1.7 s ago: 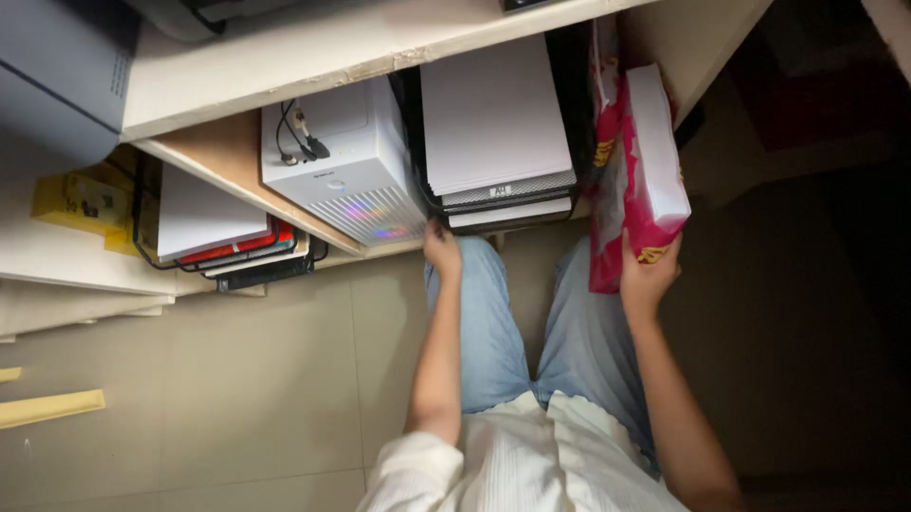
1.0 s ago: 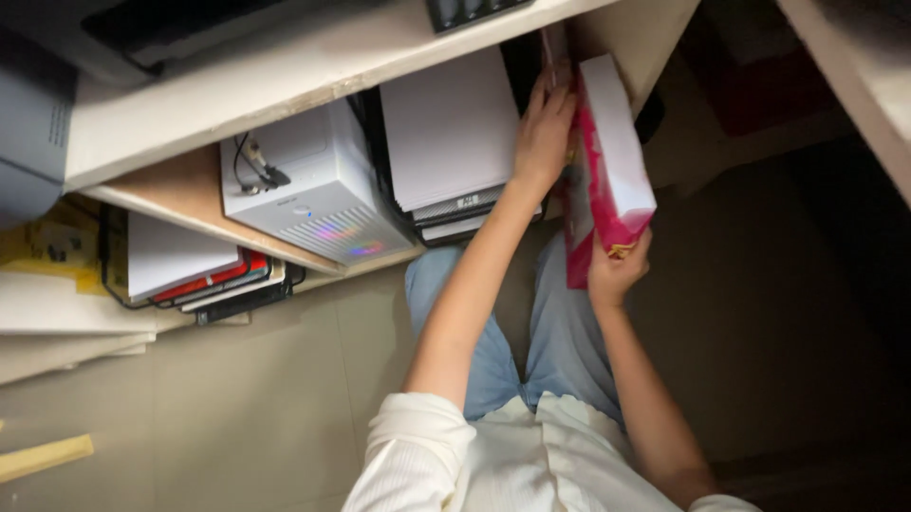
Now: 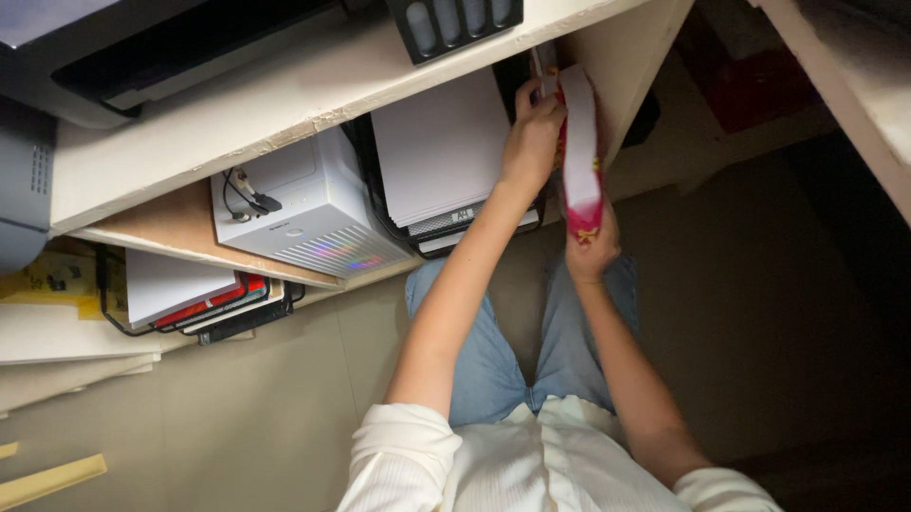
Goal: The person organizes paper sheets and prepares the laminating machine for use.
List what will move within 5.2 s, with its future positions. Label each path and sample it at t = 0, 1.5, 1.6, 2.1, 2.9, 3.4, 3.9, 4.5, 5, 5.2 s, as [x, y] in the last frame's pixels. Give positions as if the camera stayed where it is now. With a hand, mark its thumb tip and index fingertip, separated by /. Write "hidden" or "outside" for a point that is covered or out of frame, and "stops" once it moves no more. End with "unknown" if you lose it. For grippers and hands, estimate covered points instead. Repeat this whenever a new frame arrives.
pink and white paper ream pack: [579, 159] [590, 187] [590, 184] [599, 195] [602, 202] [586, 211] [564, 229] [577, 215] [599, 209] [603, 211]
pink and white paper ream pack: [545, 78] [584, 158] stops
left hand: [554, 127]/[564, 112] [615, 260]/[579, 191] [617, 254]/[581, 187] [612, 259]/[601, 199] [623, 270]/[611, 220] [602, 263]/[555, 211] [545, 270]/[523, 228] [575, 261]/[549, 218] [632, 266]/[608, 211] [638, 275]/[611, 215]
right hand: [572, 214]/[602, 195] [584, 251]/[598, 239] [586, 254]/[600, 252] [611, 266]/[626, 207] [620, 210]/[626, 193] [613, 235]/[597, 225] [617, 254]/[606, 237] [580, 255]/[594, 210] [615, 211]/[629, 181] [626, 208]/[632, 188]

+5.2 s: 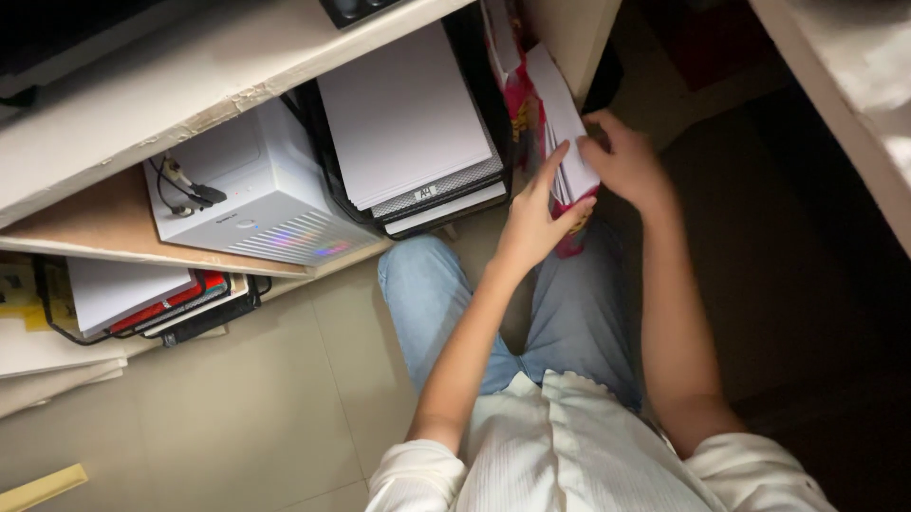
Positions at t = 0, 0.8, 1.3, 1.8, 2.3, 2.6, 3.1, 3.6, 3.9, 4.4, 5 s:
pink and white paper ream pack: [557, 142] [555, 144] [554, 146] [563, 175] [551, 181] [586, 152] [571, 131] [550, 146] [544, 208] [539, 206] [555, 285]
stack of white paper sheets: hidden [576, 121] [571, 123] [575, 106] [550, 108] [494, 156] [471, 202] [460, 243] [457, 230] [468, 228] [390, 247]
left hand: [593, 203]/[562, 142] [591, 200]/[569, 149] [588, 199]/[564, 151] [593, 211]/[557, 137] [589, 223]/[542, 147] [579, 222]/[552, 173] [553, 213]/[538, 176] [463, 226]/[475, 197] [443, 240]/[471, 211] [426, 263]/[443, 249] [354, 290]/[354, 259]
right hand: [581, 140]/[586, 119] [582, 143]/[590, 118] [574, 146]/[581, 137] [592, 133]/[608, 136] [570, 143]/[587, 153] [535, 273]/[532, 262] [520, 288]/[520, 274] [540, 314]/[509, 283] [544, 229]/[589, 176] [557, 208]/[583, 151] [630, 228]/[655, 155]

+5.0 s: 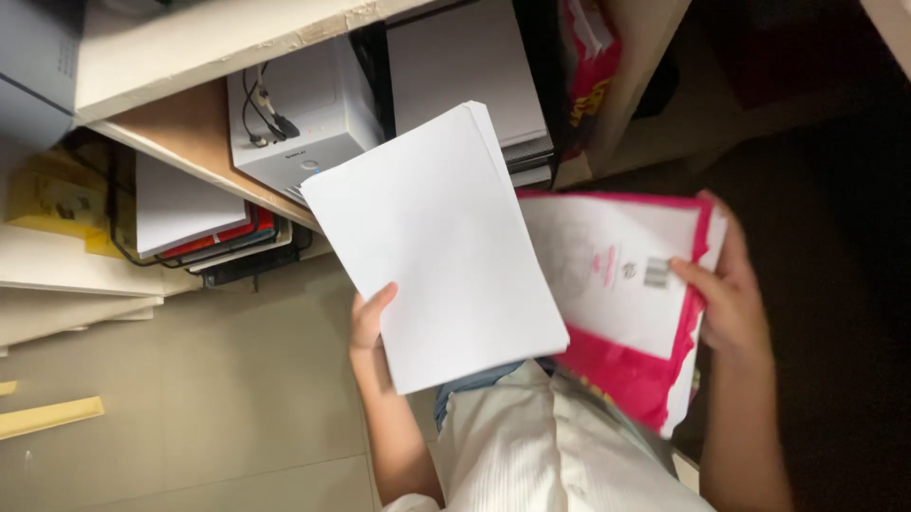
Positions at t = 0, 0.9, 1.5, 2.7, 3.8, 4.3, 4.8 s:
pink and white paper ream pack: [612, 299] [489, 270] stops
stack of white paper sheets: [434, 249] [508, 283] [516, 261] [501, 219] [485, 182] hidden hidden
left hand: [396, 284]/[398, 256] [471, 297]/[475, 286] [473, 281]/[475, 270] [451, 203]/[449, 197] [440, 191]/[420, 175] [437, 183]/[421, 175] [433, 181]/[422, 169]
right hand: [673, 263]/[706, 197] [583, 263]/[586, 258] [565, 245]/[564, 237] [562, 232]/[555, 227] [553, 155]/[552, 141] [555, 147]/[555, 137] [560, 149]/[566, 132]

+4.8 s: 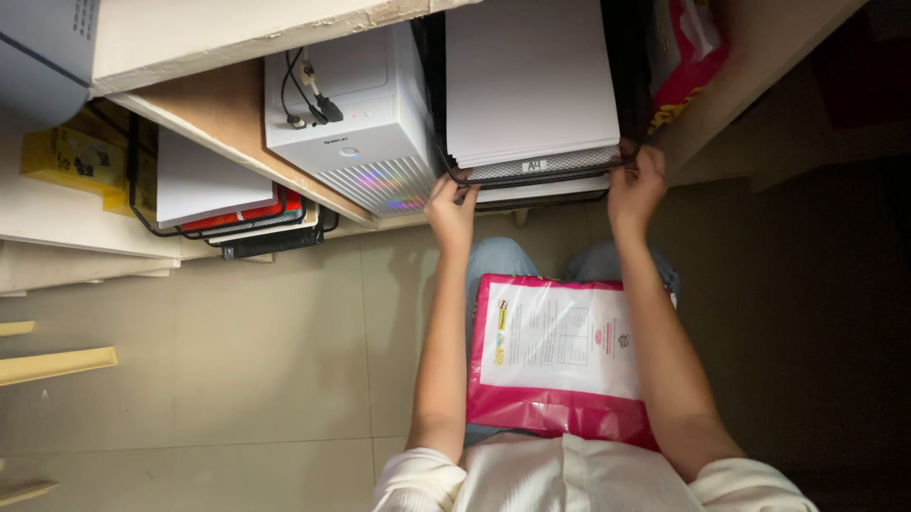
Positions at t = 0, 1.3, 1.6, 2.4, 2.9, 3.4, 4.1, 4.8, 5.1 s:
pink and white paper ream pack: [564, 358] [594, 340] [646, 311] [774, 227] [782, 162] [796, 153] [719, 99] [706, 101] [706, 96]
pink and white paper ream pack: [686, 60] [686, 60] [686, 60] [678, 36] [666, 31] [664, 29] [678, 36] [699, 44] [693, 39]
left hand: [476, 186]/[466, 172] [653, 288]/[632, 275] [648, 227]/[645, 214] [666, 132]/[683, 106] [667, 113]/[675, 83] [664, 97]/[681, 60] [670, 94]/[683, 78] [687, 112]/[694, 100] [687, 102]/[692, 91]
right hand: [621, 165]/[632, 147] [652, 323]/[657, 311] [705, 348]/[714, 301] [727, 281]/[761, 277] [724, 230]/[797, 219] [734, 232]/[812, 216] [687, 156]/[739, 142] [674, 148]/[721, 136] [667, 166]/[720, 152]

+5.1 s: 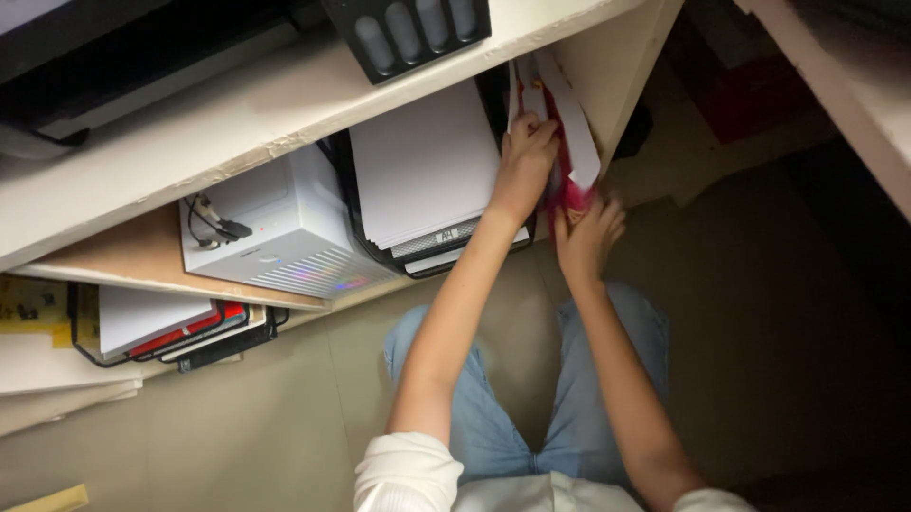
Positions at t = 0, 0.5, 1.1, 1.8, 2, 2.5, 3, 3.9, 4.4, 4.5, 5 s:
pink and white paper ream pack: [571, 142] [577, 149] [604, 177] [586, 258] [575, 246] [594, 260] [611, 272] [547, 271] stops
pink and white paper ream pack: [530, 107] [536, 103] [538, 121] [535, 136] [535, 136] [535, 136] [535, 136] [529, 135] stops
left hand: [551, 152]/[554, 143] [554, 158]/[551, 155] [566, 159]/[561, 156] [558, 184]/[581, 160] [565, 193]/[579, 166] [577, 190]/[578, 171] [577, 190]/[576, 168] [541, 172]/[548, 140] [539, 174]/[542, 148] stops
right hand: [561, 204]/[599, 186] [581, 210]/[585, 205] [579, 202]/[599, 183] [593, 165]/[599, 162] [591, 166]/[595, 159] [586, 172]/[595, 158] [600, 164]/[604, 149] [560, 125]/[548, 104] [543, 147]/[545, 106] stops

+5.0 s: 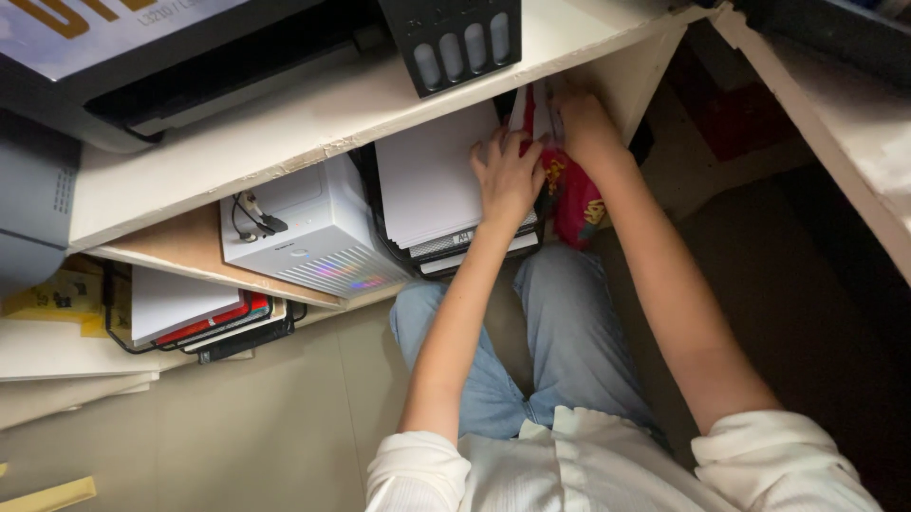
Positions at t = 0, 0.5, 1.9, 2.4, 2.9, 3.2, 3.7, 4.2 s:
pink and white paper ream pack: [535, 121] [528, 121] [521, 115] [521, 120] [513, 124] [501, 122] [485, 122] [485, 122]
stack of white paper sheets: hidden hidden hidden hidden [546, 115] [537, 123] [531, 135] [518, 144]
left hand: [539, 167]/[543, 140] [537, 169]/[538, 143] [537, 163]/[537, 142] [539, 166]/[537, 147] [553, 175]/[537, 130] [542, 165]/[535, 141] [539, 156]/[533, 157] [528, 177]/[524, 179]
right hand: [552, 137]/[555, 102] [556, 113]/[554, 90] [541, 137]/[542, 106] [552, 131]/[560, 127] [544, 141]/[557, 135] [532, 159]/[544, 143] [535, 195]/[545, 162] [528, 179]/[530, 144]

